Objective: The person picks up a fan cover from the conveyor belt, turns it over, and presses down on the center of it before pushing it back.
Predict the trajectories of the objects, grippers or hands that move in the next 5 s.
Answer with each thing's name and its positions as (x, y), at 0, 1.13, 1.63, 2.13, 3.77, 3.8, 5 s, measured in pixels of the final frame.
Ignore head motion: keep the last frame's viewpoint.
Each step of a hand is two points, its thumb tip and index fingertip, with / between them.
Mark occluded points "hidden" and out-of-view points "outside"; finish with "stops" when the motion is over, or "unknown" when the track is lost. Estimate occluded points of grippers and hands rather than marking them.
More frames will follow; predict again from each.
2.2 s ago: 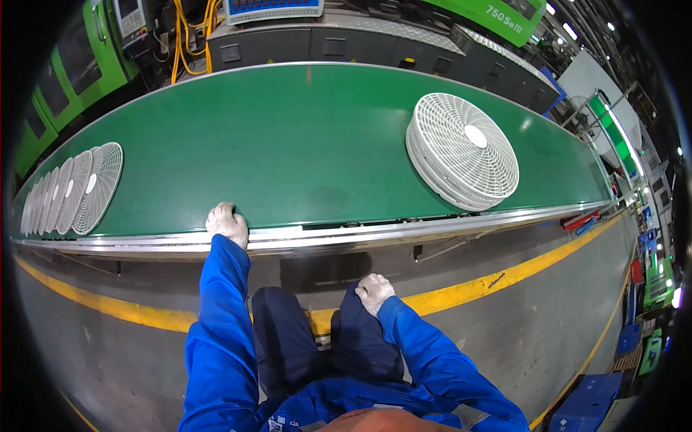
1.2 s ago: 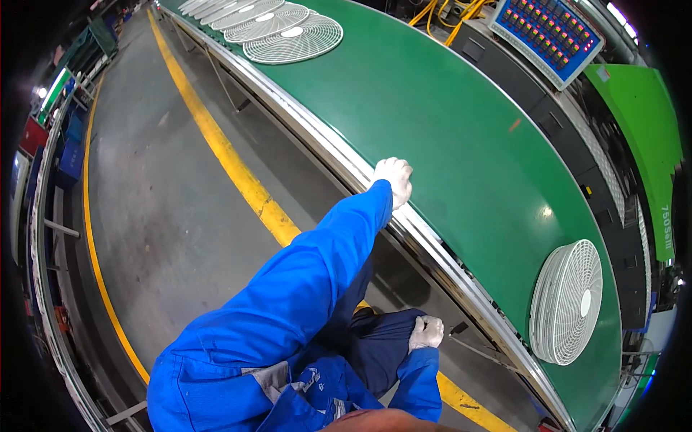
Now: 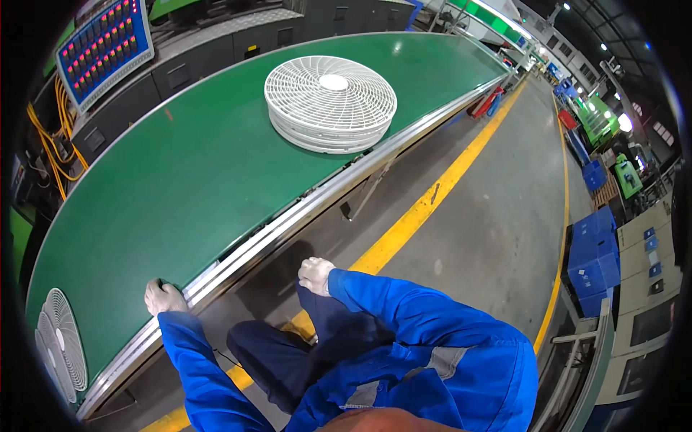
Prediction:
right hand: (302, 282)/(304, 280) (301, 282)/(302, 278) (300, 282)/(302, 278) (298, 283)/(301, 279) (264, 211)/(269, 194) stops

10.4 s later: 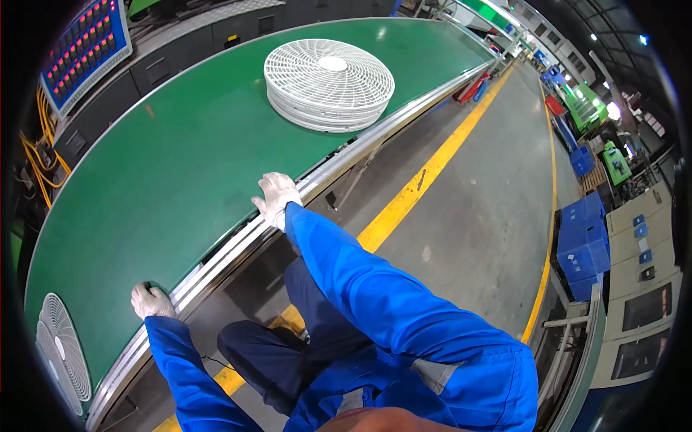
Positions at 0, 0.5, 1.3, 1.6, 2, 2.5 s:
right hand: (254, 200)/(262, 183) (257, 199)/(263, 181) (261, 192)/(267, 176) (260, 190)/(266, 173) (262, 186)/(269, 171) (263, 185)/(270, 170)

